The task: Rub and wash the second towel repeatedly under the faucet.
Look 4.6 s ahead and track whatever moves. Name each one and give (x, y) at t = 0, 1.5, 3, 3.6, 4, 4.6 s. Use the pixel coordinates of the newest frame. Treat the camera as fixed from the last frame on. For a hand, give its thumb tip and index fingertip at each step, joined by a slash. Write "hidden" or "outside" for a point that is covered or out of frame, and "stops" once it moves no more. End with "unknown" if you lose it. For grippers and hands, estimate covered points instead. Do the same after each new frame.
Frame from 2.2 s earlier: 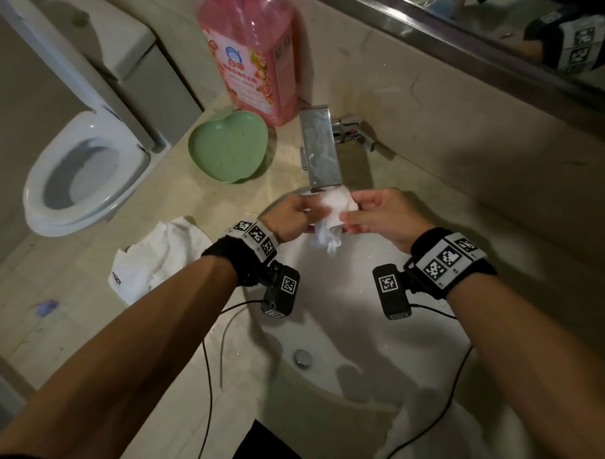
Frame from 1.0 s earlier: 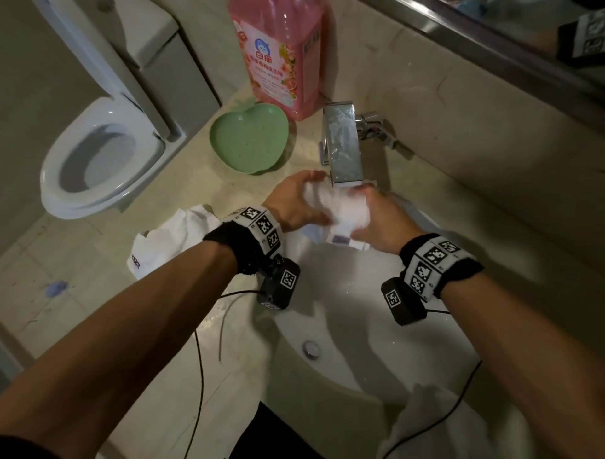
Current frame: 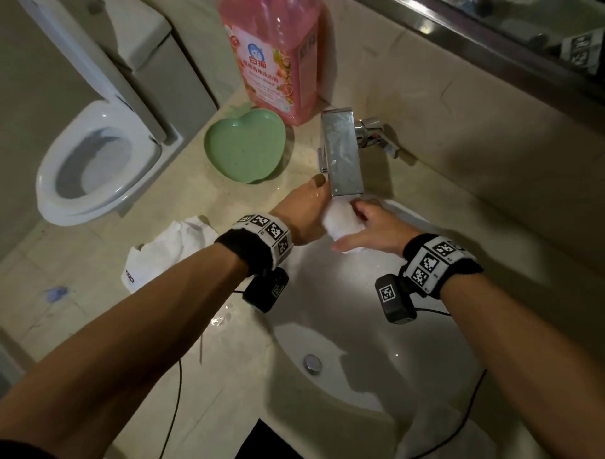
small wet white towel: (341, 219) (331, 211) (329, 223) (360, 219) (352, 217) (346, 219)
left hand: (327, 224)/(337, 184) (324, 226)/(327, 187) (325, 234)/(319, 199) (343, 219)/(344, 206) (345, 224)/(346, 208) (345, 233)/(341, 213)
right hand: (330, 248)/(339, 212) (329, 231)/(328, 218) (343, 217)/(336, 192) (343, 240)/(348, 213) (343, 227)/(348, 222) (345, 230)/(330, 214)

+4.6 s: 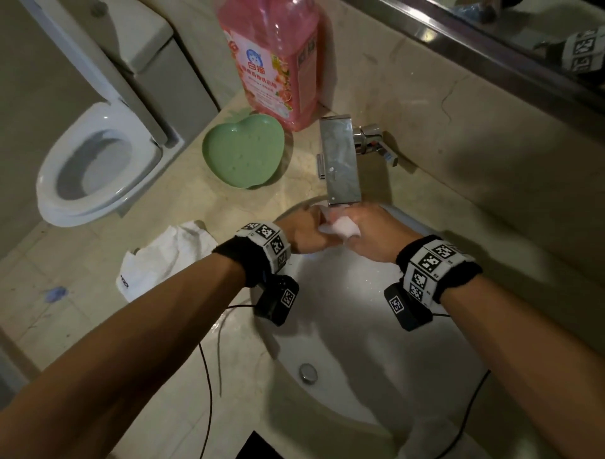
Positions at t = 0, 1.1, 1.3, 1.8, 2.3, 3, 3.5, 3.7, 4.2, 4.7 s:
small wet white towel: (344, 226) (343, 226) (337, 229) (338, 227) (345, 223) (350, 224) (347, 226) (348, 224) (326, 228) (327, 226)
left hand: (343, 241)/(339, 220) (322, 220)/(313, 208) (320, 209)/(309, 196) (302, 215)/(314, 217) (337, 229)/(330, 199) (345, 236)/(348, 209) (350, 219)/(356, 202) (350, 216)/(354, 201) (323, 234)/(320, 200) (322, 221)/(311, 209)
right hand: (343, 238)/(328, 221) (360, 226)/(366, 214) (355, 243)/(365, 210) (374, 218)/(356, 211) (341, 240)/(354, 205) (339, 250)/(342, 219) (344, 223)/(348, 227) (345, 227)/(349, 227) (329, 235)/(325, 217) (328, 226)/(326, 214)

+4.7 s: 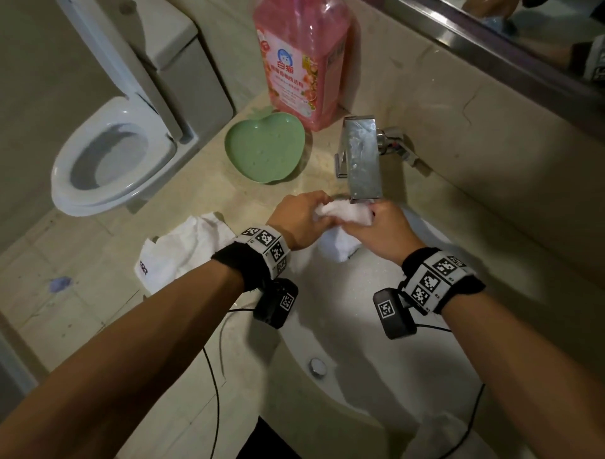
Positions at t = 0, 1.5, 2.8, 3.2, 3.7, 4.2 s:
small wet white towel: (344, 223) (367, 223) (349, 228) (347, 232) (361, 229) (343, 236)
left hand: (340, 217)/(329, 206) (355, 228)/(354, 209) (349, 225)/(342, 206) (337, 209)/(340, 210) (337, 200)/(336, 207) (327, 207)/(337, 214)
right hand: (345, 223)/(343, 212) (358, 242)/(369, 218) (354, 206)/(362, 207) (359, 221)/(359, 212) (394, 230)/(394, 207) (365, 268)/(357, 248)

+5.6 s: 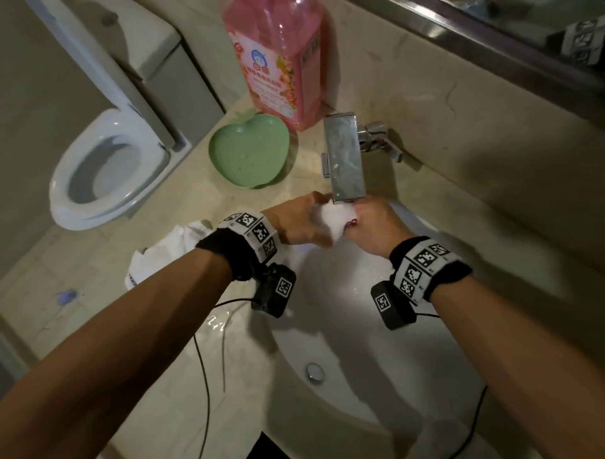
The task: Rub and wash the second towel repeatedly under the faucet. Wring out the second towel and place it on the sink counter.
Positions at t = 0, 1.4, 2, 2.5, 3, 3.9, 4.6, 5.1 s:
small wet white towel: (336, 218) (341, 239) (336, 261) (346, 274) (361, 253) (338, 279) (355, 279) (339, 285)
left hand: (332, 242)/(328, 203) (317, 234)/(325, 206) (311, 242)/(322, 224) (330, 284)/(327, 276) (324, 279)/(341, 220) (319, 298)/(322, 284) (333, 251)/(331, 227) (311, 285)/(320, 279)
right hand: (341, 225)/(333, 205) (342, 264)/(344, 234) (324, 297)/(332, 278) (362, 284)/(359, 267) (342, 272)/(341, 254) (347, 286)/(353, 267) (326, 318)/(338, 302) (343, 299)/(351, 291)

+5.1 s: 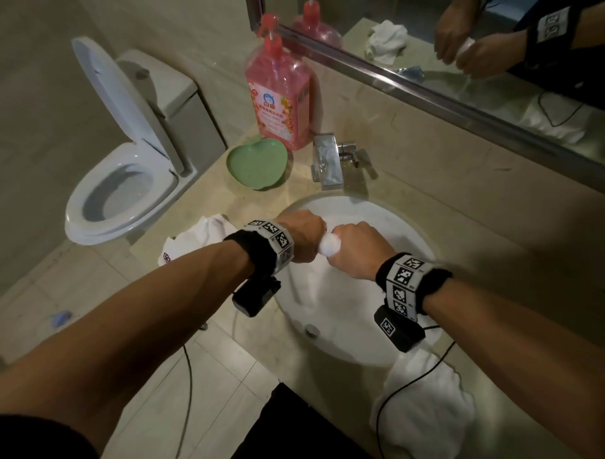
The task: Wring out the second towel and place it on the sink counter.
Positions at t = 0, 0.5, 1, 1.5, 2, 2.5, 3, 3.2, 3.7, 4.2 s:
small wet white towel: (329, 244) (330, 249) (338, 204) (319, 198) (315, 198) (326, 237) (375, 312) (401, 348) (420, 405) (424, 371)
white towel with logo: (197, 238) (197, 238) (197, 238) (197, 238) (197, 238) (197, 238) (197, 238) (197, 238) (197, 238) (218, 239)
left hand: (309, 244)/(315, 242) (317, 259)/(320, 252) (336, 209)/(331, 182) (307, 182)/(313, 167) (296, 161)/(298, 167) (315, 209)/(308, 220) (357, 280)/(376, 280) (381, 359)/(400, 314) (390, 394)/(406, 363) (199, 262)/(199, 243)
right hand: (332, 254)/(337, 247) (336, 254)/(342, 240) (334, 228)/(337, 220) (316, 194)/(322, 179) (308, 202)/(321, 180) (350, 251)/(359, 222) (392, 357)/(404, 313) (430, 406)/(433, 348) (449, 420)/(439, 412) (256, 278)/(257, 276)

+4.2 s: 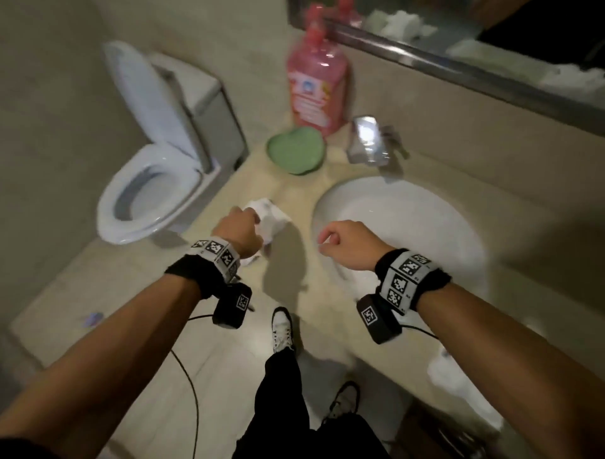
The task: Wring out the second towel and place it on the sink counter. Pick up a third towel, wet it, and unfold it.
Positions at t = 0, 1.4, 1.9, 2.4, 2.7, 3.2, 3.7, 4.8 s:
white towel with logo: (265, 222) (302, 180) (301, 185) (298, 159) (304, 155) (304, 150) (337, 68) (313, 116)
left hand: (260, 238)/(256, 223) (286, 171)/(287, 171) (284, 161)/(283, 173) (270, 138)/(278, 143) (292, 119)/(293, 111) (325, 59)/(341, 27) outside/(273, 7) (252, 40)/(246, 82)
right hand: (320, 247)/(320, 245) (293, 146)/(298, 137) (290, 153)/(294, 146) (290, 158)/(298, 145) (311, 178)/(306, 168) (333, 65)/(309, 28) outside (352, 50)/(374, 70)

